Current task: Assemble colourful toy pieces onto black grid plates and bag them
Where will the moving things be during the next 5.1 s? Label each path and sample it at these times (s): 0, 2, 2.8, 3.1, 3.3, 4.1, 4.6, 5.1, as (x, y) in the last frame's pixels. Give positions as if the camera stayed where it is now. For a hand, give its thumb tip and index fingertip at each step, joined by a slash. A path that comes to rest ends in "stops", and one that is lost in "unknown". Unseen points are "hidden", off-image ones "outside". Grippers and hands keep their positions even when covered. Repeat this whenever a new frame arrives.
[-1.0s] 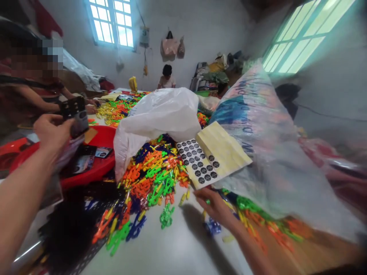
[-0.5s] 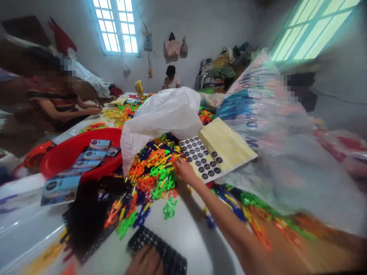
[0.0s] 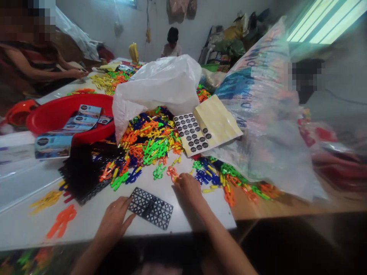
black grid plate: (151, 208) hidden (162, 210) (156, 205) (153, 205) (151, 209) (148, 216) (148, 215)
blue toy piece: hidden hidden (141, 198) (130, 195) (130, 193) hidden hidden hidden
green toy piece: hidden hidden hidden hidden (151, 151) (150, 184) (141, 188) (125, 195)
left hand: (134, 211)/(134, 200) (129, 211)/(131, 207) (134, 203)/(133, 187) (129, 196)/(129, 185) (129, 197)/(129, 186) (129, 194)/(131, 183) (128, 199)/(129, 181) (130, 194)/(121, 181)
right hand: (178, 181)/(179, 178) (143, 182)/(139, 180) (136, 202)/(136, 199) (137, 197)/(135, 194) (156, 162)/(151, 160) (139, 192)/(141, 194) (135, 195)/(137, 195) (131, 198)/(129, 198)

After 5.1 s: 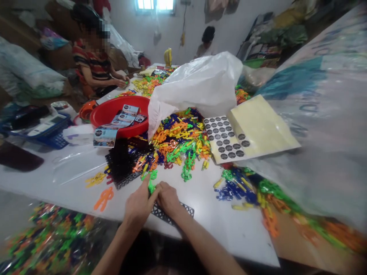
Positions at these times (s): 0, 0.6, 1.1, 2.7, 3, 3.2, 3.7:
black grid plate: (171, 212) (172, 211) (173, 200) hidden (164, 213) (165, 210) (171, 204)
green toy piece: hidden (172, 158) (164, 195) hidden hidden hidden hidden
blue toy piece: hidden hidden hidden hidden (167, 176) (168, 170) (169, 188)
right hand: (156, 191)/(154, 191) (184, 150)/(179, 150) (157, 204)/(158, 205) (149, 182)/(140, 181) (176, 197)/(168, 192) (175, 187)/(173, 180) (162, 195)/(163, 195)

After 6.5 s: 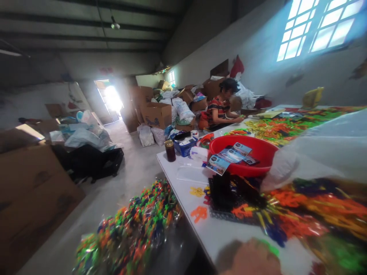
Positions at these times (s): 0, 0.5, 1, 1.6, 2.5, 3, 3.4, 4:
orange toy piece: hidden hidden hidden hidden (328, 242) outside outside (275, 259)
left hand: outside/(276, 265) outside/(276, 260) (272, 259)/(279, 252) (266, 256)/(278, 250) (263, 240)/(266, 231) (275, 251)/(274, 241) (280, 257)/(284, 252) (278, 274)/(279, 249)

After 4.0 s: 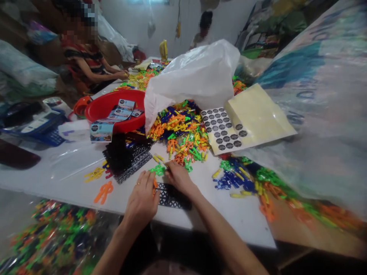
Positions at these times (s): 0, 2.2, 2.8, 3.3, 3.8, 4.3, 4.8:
black grid plate: (170, 196) hidden (177, 208) (171, 197) (172, 198) (175, 213) (173, 206)
orange toy piece: hidden hidden (171, 147) (169, 172) (170, 178) (161, 191) (158, 190)
yellow toy missile: hidden hidden hidden hidden hidden (159, 162) (153, 158)

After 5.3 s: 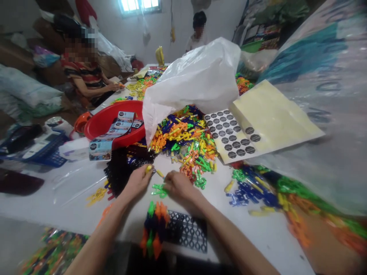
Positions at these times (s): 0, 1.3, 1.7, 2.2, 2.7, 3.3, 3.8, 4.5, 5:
black grid plate: (182, 230) (182, 230) (182, 230) (182, 230) (182, 230) (182, 230) (182, 230) (182, 230) (174, 217)
green toy piece: (159, 190) (184, 195) (196, 188) (195, 171) hidden hidden hidden hidden hidden
yellow toy missile: (149, 169) (157, 197) (164, 195) (165, 179) (166, 173) (172, 181) (189, 193) hidden hidden
yellow toy missile: (161, 174) (183, 210) (189, 202) hidden hidden hidden hidden hidden hidden
orange toy piece: hidden hidden hidden hidden hidden (192, 159) (198, 187) (198, 197) (189, 211)
left hand: (151, 170)/(154, 170) (179, 206)/(179, 203) (186, 201)/(185, 196) (181, 179)/(178, 177) (174, 175)/(170, 172) (176, 183)/(173, 177) (191, 198)/(190, 193) (188, 202)/(184, 178) (168, 202)/(166, 190)
right hand: (164, 185)/(165, 183) (185, 188)/(179, 183) (197, 180)/(191, 176) (206, 163)/(202, 156) (183, 173)/(184, 167) (187, 158)/(191, 152) (193, 170)/(187, 170) (190, 200)/(184, 190) (177, 219)/(177, 221)

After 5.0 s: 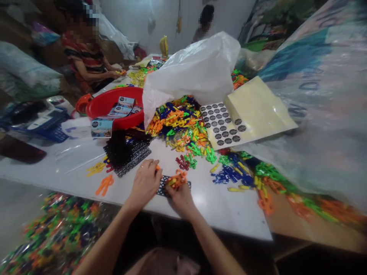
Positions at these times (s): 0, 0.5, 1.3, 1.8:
black grid plate: (165, 186) (173, 181) (172, 182) (167, 182)
orange toy piece: (177, 180) (162, 179) hidden hidden
orange toy piece: hidden hidden (166, 159) (176, 174)
left hand: (160, 170)/(159, 162) (168, 178)/(162, 161) (166, 165)/(165, 163) (165, 164)/(167, 164)
right hand: (167, 185)/(166, 186) (162, 189)/(161, 188) (173, 167)/(172, 167) (170, 177)/(172, 180)

